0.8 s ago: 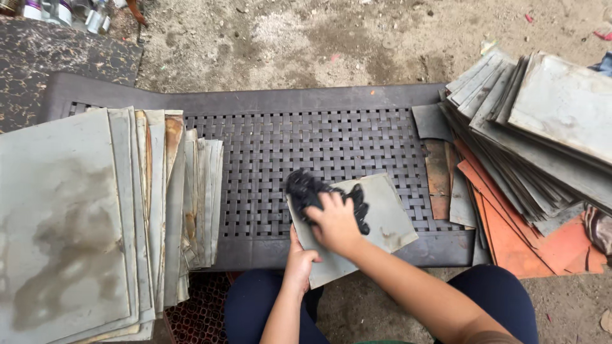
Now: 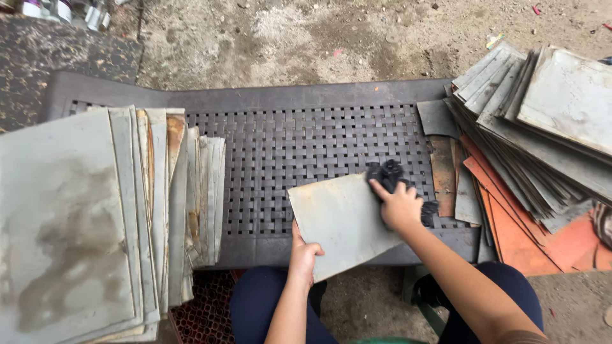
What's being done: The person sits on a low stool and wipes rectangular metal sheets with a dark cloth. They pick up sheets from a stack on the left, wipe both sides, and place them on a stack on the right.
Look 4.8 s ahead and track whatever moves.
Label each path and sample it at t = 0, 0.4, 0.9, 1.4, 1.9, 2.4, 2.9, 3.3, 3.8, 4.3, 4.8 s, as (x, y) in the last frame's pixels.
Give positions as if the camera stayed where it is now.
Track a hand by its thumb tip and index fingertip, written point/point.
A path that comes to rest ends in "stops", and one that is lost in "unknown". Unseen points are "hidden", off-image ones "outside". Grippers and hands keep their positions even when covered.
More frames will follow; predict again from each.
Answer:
small gray metal sheet: (349, 224) (353, 220) (349, 224) (351, 220) (343, 226) (351, 222) (348, 221) (352, 217) (355, 213) stops
dark wiping cloth: (400, 189) (343, 200) (406, 178) (354, 229) (408, 194) (357, 204) (399, 176) (352, 189) (339, 201) (336, 203) (360, 192)
left hand: (320, 251)/(303, 213) (323, 250)/(304, 212) (318, 256)/(300, 217) (318, 251)/(303, 213) (314, 258)/(299, 220) (323, 251)/(302, 216) (323, 251)/(302, 215) (325, 246)/(304, 211) (317, 229)/(310, 207) (278, 216)/(298, 195) (277, 216)/(298, 192)
right hand: (388, 203)/(370, 179) (339, 224)/(322, 204) (391, 181)/(381, 165) (353, 248)/(328, 225) (395, 198)/(382, 178) (346, 222)/(325, 198) (382, 177)/(372, 162) (340, 206)/(318, 186) (336, 221)/(310, 205) (326, 220)/(300, 202) (359, 210)/(328, 191)

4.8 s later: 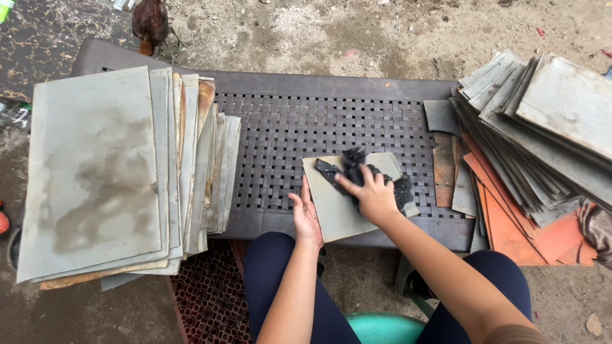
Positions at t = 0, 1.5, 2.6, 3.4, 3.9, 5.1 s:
dark wiping cloth: (365, 180) (370, 216) (372, 173) (386, 172) (434, 199) (411, 165)
left hand: (286, 194)/(307, 175) (289, 197)/(303, 178) (320, 229)/(297, 189) (322, 232)/(299, 192) (331, 222)/(303, 189) (341, 223)/(313, 193)
right hand: (363, 197)/(336, 176) (369, 239)/(350, 218) (357, 182)/(344, 164) (368, 174)/(357, 159) (407, 193)/(410, 186) (398, 168)/(388, 152)

